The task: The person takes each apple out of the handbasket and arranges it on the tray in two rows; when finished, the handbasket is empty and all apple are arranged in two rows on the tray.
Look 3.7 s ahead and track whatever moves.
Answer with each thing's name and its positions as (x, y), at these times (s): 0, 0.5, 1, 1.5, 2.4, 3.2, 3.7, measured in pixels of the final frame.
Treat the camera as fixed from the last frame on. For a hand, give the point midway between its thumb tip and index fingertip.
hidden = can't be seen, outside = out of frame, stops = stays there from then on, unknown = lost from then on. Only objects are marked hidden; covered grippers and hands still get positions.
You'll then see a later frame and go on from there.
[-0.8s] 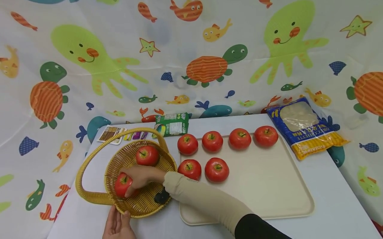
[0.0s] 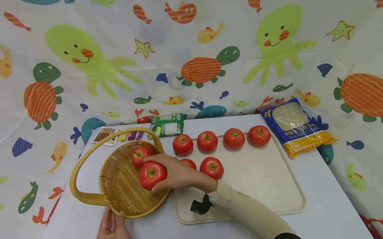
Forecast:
red apple: (153, 175) (217, 152) (242, 166) stops
right hand: (142, 176) (208, 150) (236, 162) (233, 163) (236, 163) (141, 159) (126, 159)

